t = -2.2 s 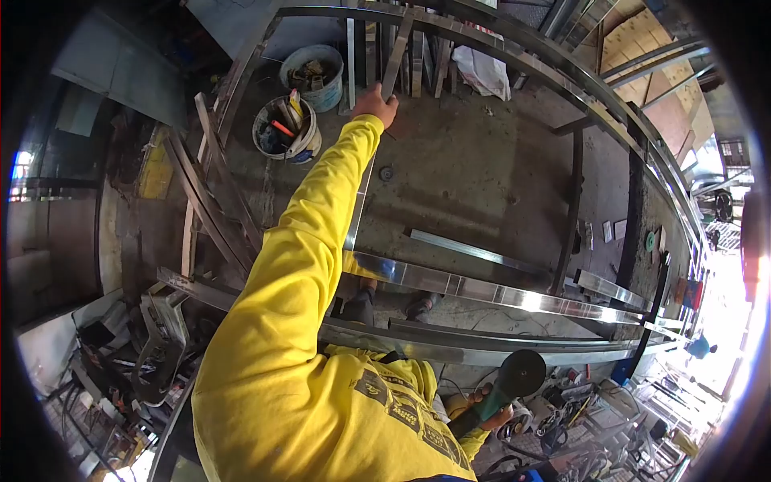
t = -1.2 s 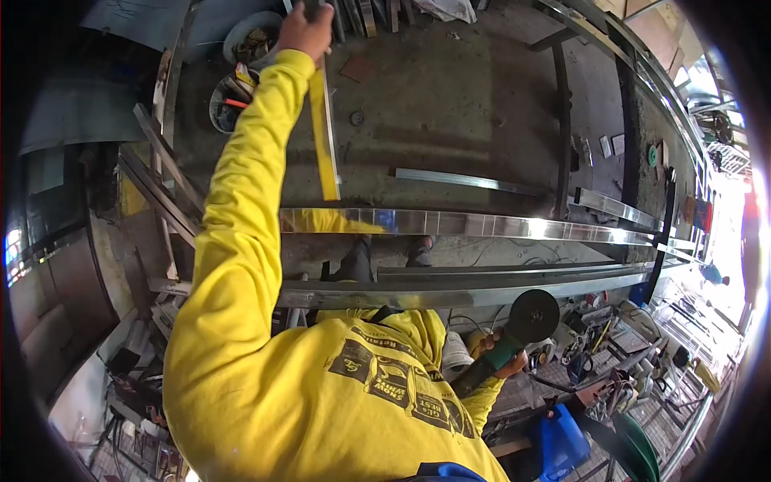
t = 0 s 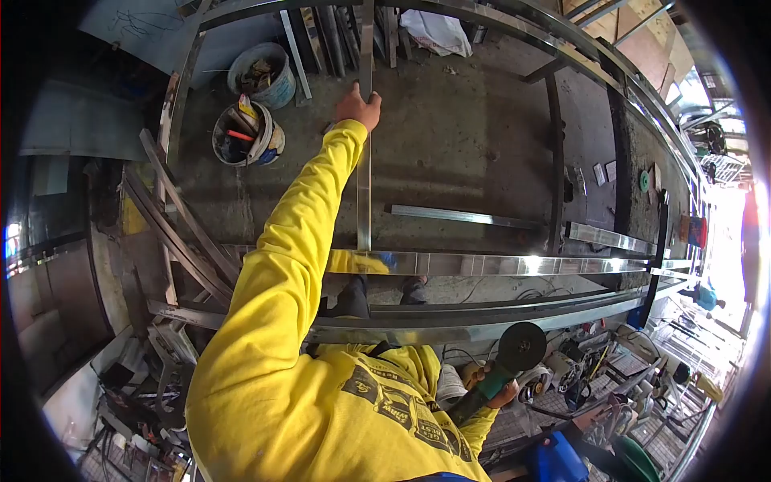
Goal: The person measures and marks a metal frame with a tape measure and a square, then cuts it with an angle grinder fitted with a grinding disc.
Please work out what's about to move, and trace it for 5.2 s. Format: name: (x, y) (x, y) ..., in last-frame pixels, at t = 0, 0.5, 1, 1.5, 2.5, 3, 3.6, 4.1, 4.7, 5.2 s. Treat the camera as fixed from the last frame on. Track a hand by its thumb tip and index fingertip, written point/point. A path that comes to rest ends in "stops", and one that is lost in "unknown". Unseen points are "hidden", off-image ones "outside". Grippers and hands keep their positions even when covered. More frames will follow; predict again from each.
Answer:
short square steel tube: (365, 130) (373, 135) (385, 134) (345, 119) (202, 236) (181, 211) (181, 211) hidden hidden hidden
green angle grinder: (496, 377) (496, 380) (502, 373) (500, 362) (494, 374) (493, 384) (536, 387) (587, 375) (634, 334) (650, 346)
left hand: (376, 92)/(352, 82) (387, 93)/(363, 82) (389, 92)/(365, 84) (338, 72)/(335, 75) (198, 208)/(175, 188) (244, 110)/(214, 69) (462, 138)/(448, 93) (570, 358)/(568, 347) (615, 355)/(615, 333) (651, 326)/(650, 314)
right hand: (517, 384)/(501, 359) (514, 385)/(505, 360) (518, 379)/(504, 357) (518, 365)/(498, 344) (513, 379)/(498, 354) (512, 389)/(497, 366) (549, 395)/(541, 374) (596, 383)/(594, 361) (638, 333)/(635, 327) (647, 349)/(648, 340)

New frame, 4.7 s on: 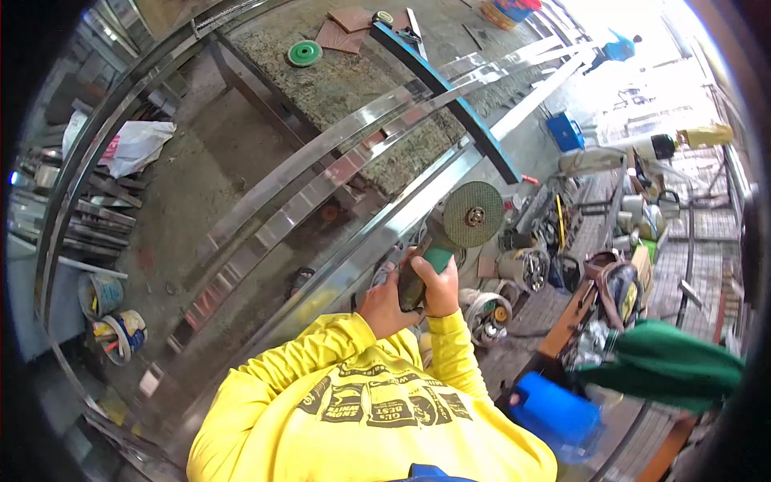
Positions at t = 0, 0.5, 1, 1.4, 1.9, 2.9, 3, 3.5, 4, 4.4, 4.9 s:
green angle grinder: (438, 251) (539, 210) (578, 212) (571, 156) (553, 127) (560, 140) stops
long shiny steel tube: (355, 159) (355, 159) (401, 112) (384, 119) (381, 129) (390, 121) (390, 121) (391, 125) (389, 128) stops
left hand: (422, 314)/(399, 278) (490, 193)/(473, 176) (441, 107)/(434, 98) (420, 120)/(415, 115) (361, 174)/(351, 161) (433, 124)/(411, 116) (440, 119)/(417, 113) (441, 116)/(416, 113) (433, 126)/(410, 123) (438, 127)/(413, 127) (434, 131)/(410, 129)
right hand: (422, 258)/(421, 245) (530, 224)/(523, 206) (573, 216)/(567, 200) (570, 165)/(558, 154) (556, 133)/(541, 125) (563, 148)/(548, 139) stops

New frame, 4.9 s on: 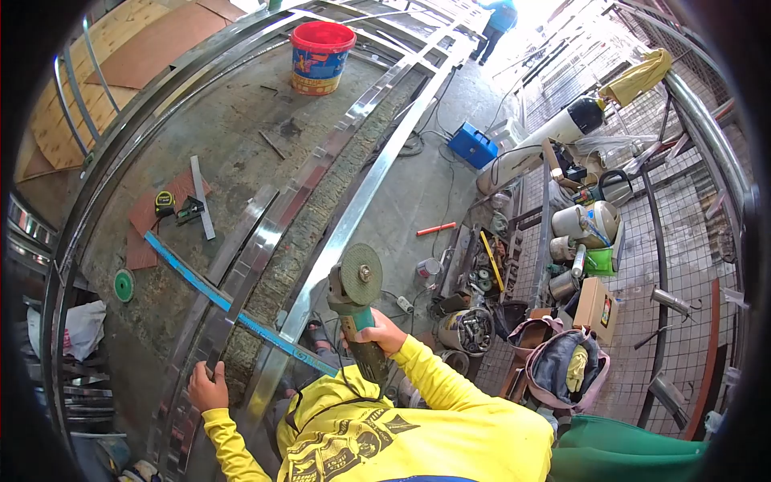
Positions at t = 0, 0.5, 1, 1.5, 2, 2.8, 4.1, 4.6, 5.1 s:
green angle grinder: (358, 313) (357, 357) (353, 415) (301, 359) (244, 409) (140, 467) (142, 277) (174, 324) (174, 324)
left hand: (220, 363)/(204, 365) (213, 397)/(195, 384) (252, 442)/(251, 441) (287, 437)/(275, 415) (284, 428)/(258, 415) (162, 459)/(149, 439) (159, 291)/(146, 295) (268, 425)/(259, 417) outside/(331, 481)
right hand: (358, 337)/(341, 317) (356, 383)/(340, 361) (347, 436)/(335, 416) (290, 384)/(289, 370) (252, 437)/(247, 395) (288, 452)/(291, 441) (336, 431)/(343, 422) (361, 456)/(363, 454) (359, 465)/(360, 464)

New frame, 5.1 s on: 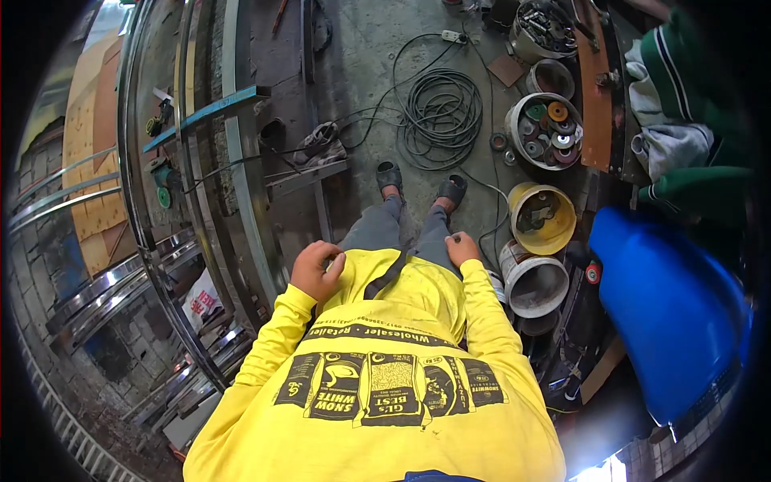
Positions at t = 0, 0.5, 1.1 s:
left hand: (341, 256)/(339, 252) (332, 264)/(328, 259) (361, 196)/(357, 197)
right hand: (448, 236)/(454, 237) (434, 221)/(442, 220) (436, 145)/(440, 142)

